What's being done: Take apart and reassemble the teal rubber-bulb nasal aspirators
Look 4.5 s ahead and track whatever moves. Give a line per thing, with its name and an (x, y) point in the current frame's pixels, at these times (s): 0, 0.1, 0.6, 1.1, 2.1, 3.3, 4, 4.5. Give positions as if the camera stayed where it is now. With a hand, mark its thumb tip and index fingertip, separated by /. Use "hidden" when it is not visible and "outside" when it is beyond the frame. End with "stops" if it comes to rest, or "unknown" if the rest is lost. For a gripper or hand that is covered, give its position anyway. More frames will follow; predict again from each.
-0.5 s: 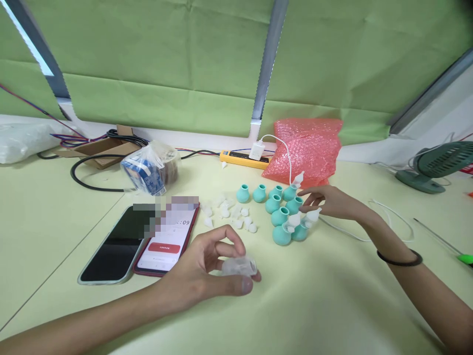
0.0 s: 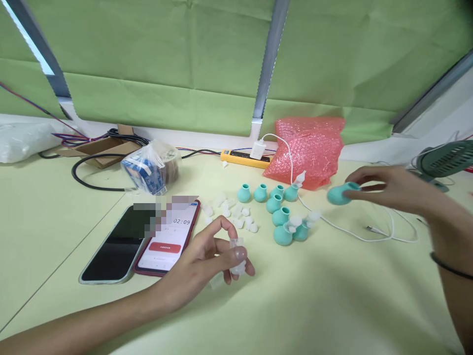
teal rubber bulb: (342, 194) (341, 201) (333, 272) (284, 276) (275, 289) (279, 264) (282, 266) (286, 293)
clear plastic connector tube: (237, 256) (238, 255) (234, 263) (250, 270) (254, 293) (267, 244) (260, 255) (259, 281)
white nozzle tip: (209, 222) (209, 222) (209, 222) (209, 222) (209, 222) hidden (244, 244) (238, 272)
left hand: (247, 248)/(234, 245) (246, 246)/(232, 244) (250, 263)/(236, 258) (253, 279)/(256, 268) (231, 290)/(254, 283) (204, 227)/(219, 229) (242, 249)/(246, 239) (236, 279)/(247, 280)

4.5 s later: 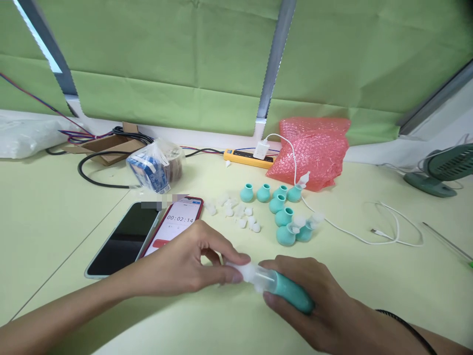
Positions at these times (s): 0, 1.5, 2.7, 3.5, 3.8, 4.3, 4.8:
teal rubber bulb: (291, 292) (306, 329) (273, 267) (267, 223) (265, 224) (263, 221) (263, 221)
clear plastic connector tube: (265, 280) (272, 316) (285, 264) (272, 219) (271, 217) (268, 211) (268, 211)
white nozzle tip: (245, 270) (254, 310) (295, 260) (275, 216) (274, 213) (271, 204) (271, 204)
left hand: (242, 277)/(253, 278) (247, 318)/(259, 318) (221, 237)/(239, 224) (237, 268)/(242, 233) (237, 260)/(244, 228) (234, 263)/(243, 239) (244, 312)/(278, 264)
right hand: (272, 296)/(266, 290) (277, 327)/(269, 317) (290, 269)/(287, 261) (277, 221)/(270, 206) (276, 219)/(270, 203) (276, 218)/(273, 197) (274, 266)/(264, 263)

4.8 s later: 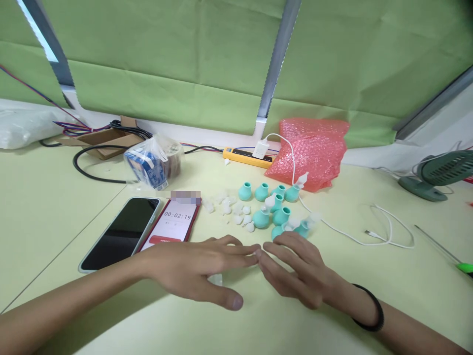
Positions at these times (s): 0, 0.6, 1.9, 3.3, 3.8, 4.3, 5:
clear plastic connector tube: (215, 280) hidden (268, 282) hidden (267, 300) (281, 284) (272, 272)
left hand: (240, 307)/(275, 261) (235, 291)/(264, 247) (257, 288)/(266, 286) unknown
right hand: (270, 263)/(261, 260) (264, 253)/(259, 248) (282, 280)/(265, 268) (282, 327)/(282, 298) (295, 317)/(268, 286) (303, 306)/(281, 277) (283, 291)/(280, 277)

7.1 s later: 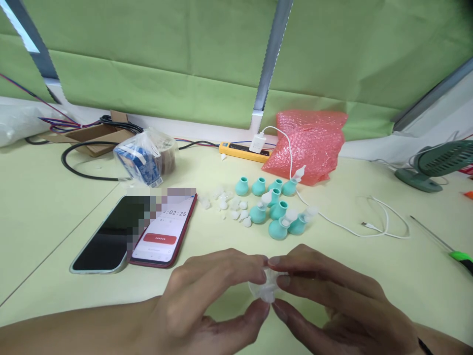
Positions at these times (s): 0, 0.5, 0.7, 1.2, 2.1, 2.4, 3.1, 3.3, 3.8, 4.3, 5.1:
clear plastic connector tube: (266, 285) (266, 279) (267, 283) (267, 288) (269, 297) (260, 291) (268, 298) (268, 302) (260, 295) (261, 295) (256, 271)
left hand: (261, 302)/(277, 279) (259, 297)/(265, 272) (266, 302)/(264, 277) (256, 300)/(266, 292) (262, 309)/(274, 295) (258, 302)/(267, 287) (268, 319)/(278, 290) (266, 318)/(282, 292) (251, 299)/(265, 288) (252, 301)/(269, 291) (247, 283)/(254, 270)
right hand: (288, 297)/(275, 291) (284, 297)/(271, 279) (280, 300)/(271, 273) (279, 301)/(269, 283) (277, 311)/(268, 282) (280, 302)/(270, 285) (282, 323)/(272, 288) (278, 324)/(274, 295) (316, 221)/(318, 200) (302, 183)/(289, 198) (297, 210)/(295, 206)

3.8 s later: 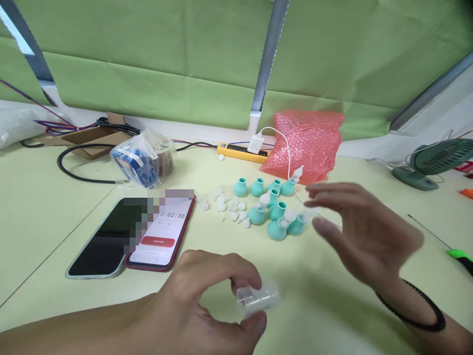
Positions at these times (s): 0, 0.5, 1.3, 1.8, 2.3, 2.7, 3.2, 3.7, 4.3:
teal rubber bulb: (277, 211) (277, 211) (283, 208) (356, 201) (307, 293) (298, 295) (287, 295) (286, 304) (321, 279)
clear plastic connector tube: (258, 299) (258, 298) (254, 274) (252, 268) (260, 281) (259, 286) (258, 291) (254, 298) (305, 254)
left hand: (248, 302)/(263, 291) (250, 305)/(267, 295) (245, 287)/(252, 273) (245, 280)/(262, 259) (256, 295)/(263, 277) (260, 294)/(265, 283) (254, 302)/(272, 292) (251, 316)/(276, 311) (209, 217)/(230, 209)
right hand: (314, 222)/(315, 201) (299, 183)/(287, 198) (295, 211)/(293, 207) (365, 203)/(377, 191) (291, 286)/(282, 282) (290, 283)/(278, 284) (281, 295)/(274, 295) (277, 331)/(275, 320) (297, 288)/(295, 287)

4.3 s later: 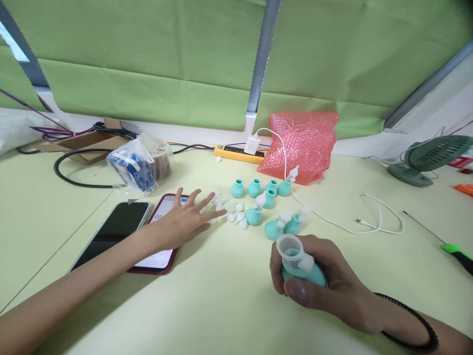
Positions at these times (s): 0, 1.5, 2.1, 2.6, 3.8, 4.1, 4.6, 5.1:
teal rubber bulb: (305, 278) (285, 268) (282, 282) (276, 292) (295, 204) stops
clear plastic connector tube: (293, 254) (262, 259) (259, 276) (256, 290) (304, 193) (300, 197) stops
white nozzle tip: hidden (238, 270) (240, 272) (239, 288) (311, 186) (305, 191) stops
clear plastic connector tube: hidden (216, 215) (216, 215) (216, 215) (216, 215) (218, 226) (221, 247) (226, 274)
left hand: (205, 219)/(226, 211) (241, 277)/(252, 262) (249, 283)/(250, 279) (246, 299)/(243, 303) (209, 218)/(217, 212) (206, 223)/(223, 220) (206, 222)/(214, 224) (222, 283)/(227, 270)
right hand: (285, 287)/(284, 286) (268, 273)/(288, 280) (273, 275)/(278, 287) (266, 295)/(271, 298) (302, 194)/(304, 189) (310, 197)/(305, 184) (295, 244)/(290, 240) (223, 244)/(219, 252)

